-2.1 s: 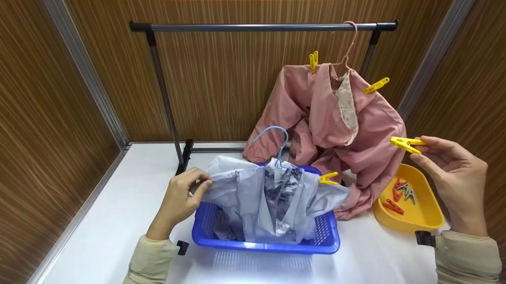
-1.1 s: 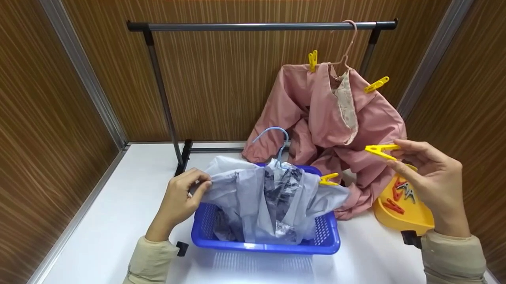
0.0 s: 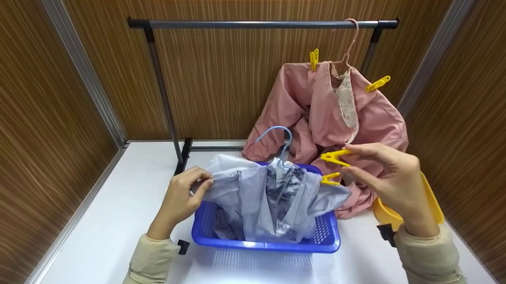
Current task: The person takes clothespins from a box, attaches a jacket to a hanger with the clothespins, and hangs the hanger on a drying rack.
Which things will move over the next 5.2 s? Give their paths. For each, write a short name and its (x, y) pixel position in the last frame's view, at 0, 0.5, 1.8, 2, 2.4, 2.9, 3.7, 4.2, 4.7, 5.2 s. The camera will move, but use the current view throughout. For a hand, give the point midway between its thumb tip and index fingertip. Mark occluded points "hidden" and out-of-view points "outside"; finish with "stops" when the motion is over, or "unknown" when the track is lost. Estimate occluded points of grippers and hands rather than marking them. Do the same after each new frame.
yellow clothespin: (335, 157) (304, 162) (247, 173) (246, 173) (244, 174) (242, 176) (238, 169) (238, 169) (236, 160) (236, 153)
light blue hanger: (284, 151) (285, 151) (286, 150) (287, 150) (287, 150) (287, 150) (286, 150) (280, 150) (279, 145) (277, 138)
yellow clothespin: (330, 179) (330, 179) (330, 179) (330, 179) (330, 179) (330, 179) (330, 179) (330, 179) (327, 175) (325, 170)
right hand: (350, 160) (316, 162) (254, 173) (253, 172) (249, 172) (247, 172) (257, 168) (311, 169) (335, 167) (331, 175)

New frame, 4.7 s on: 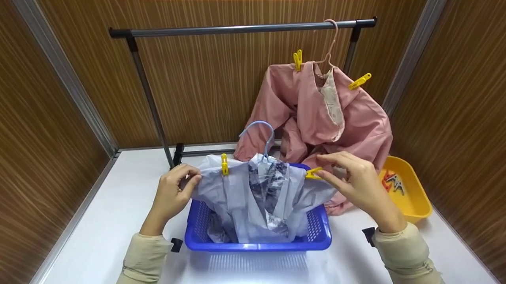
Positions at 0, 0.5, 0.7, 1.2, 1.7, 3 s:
yellow clothespin: (225, 164) (224, 157) (224, 157) (223, 151) (226, 143) (236, 103)
light blue jacket: (259, 199) (258, 195) (259, 195) (258, 193) (261, 190) (264, 172)
light blue hanger: (267, 146) (265, 140) (265, 139) (265, 135) (268, 128) (277, 91)
yellow clothespin: (313, 174) (313, 168) (313, 165) (313, 165) (316, 166) (328, 145)
left hand: (206, 175) (206, 168) (206, 168) (206, 161) (209, 152) (217, 155)
right hand: (322, 165) (320, 172) (319, 171) (318, 176) (319, 177) (331, 158)

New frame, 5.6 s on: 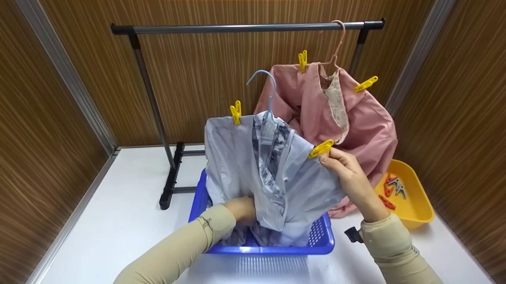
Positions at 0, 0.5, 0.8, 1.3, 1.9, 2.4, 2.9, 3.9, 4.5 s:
yellow clothespin: (236, 113) (239, 103) (244, 90) (257, 66) (269, 42) (266, 44) (266, 42) (266, 47) (270, 48)
light blue jacket: (267, 177) (270, 172) (271, 161) (275, 144) (278, 123) stops
light blue hanger: (271, 99) (278, 90) (287, 79) (306, 57) (320, 39) (312, 36) (310, 33) (300, 37) (301, 37)
yellow clothespin: (321, 149) (328, 144) (336, 139) (348, 127) (355, 115) (344, 111) (343, 110) (328, 102) (328, 100)
right hand: (327, 161) (332, 157) (339, 152) (348, 140) (354, 128) (343, 121) (343, 120) (328, 113) (328, 108)

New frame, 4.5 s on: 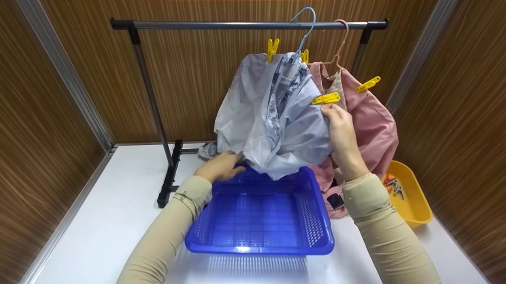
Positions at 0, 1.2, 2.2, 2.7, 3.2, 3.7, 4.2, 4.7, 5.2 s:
light blue jacket: (275, 118) (275, 123) (279, 122) (280, 121) (284, 123) (286, 127) stops
blue plastic basket: (259, 211) (258, 214) (257, 213) (245, 212) (224, 209) (210, 207) stops
left hand: (249, 162) (241, 166) (201, 182) (192, 182) (173, 180) (161, 178) (158, 179) (155, 181) (153, 188)
right hand: (325, 109) (316, 128) (323, 157) (343, 148) (366, 149) (375, 160) (374, 170) (347, 175) (277, 173)

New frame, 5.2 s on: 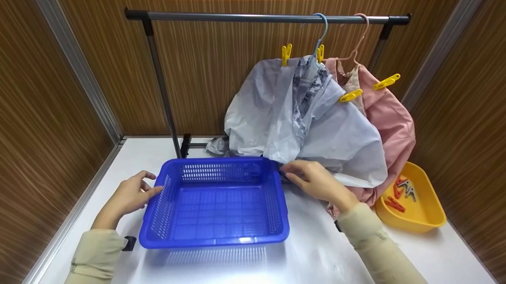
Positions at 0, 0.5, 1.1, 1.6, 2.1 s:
right hand: (289, 171) (274, 158) (283, 163) (303, 188) (293, 193)

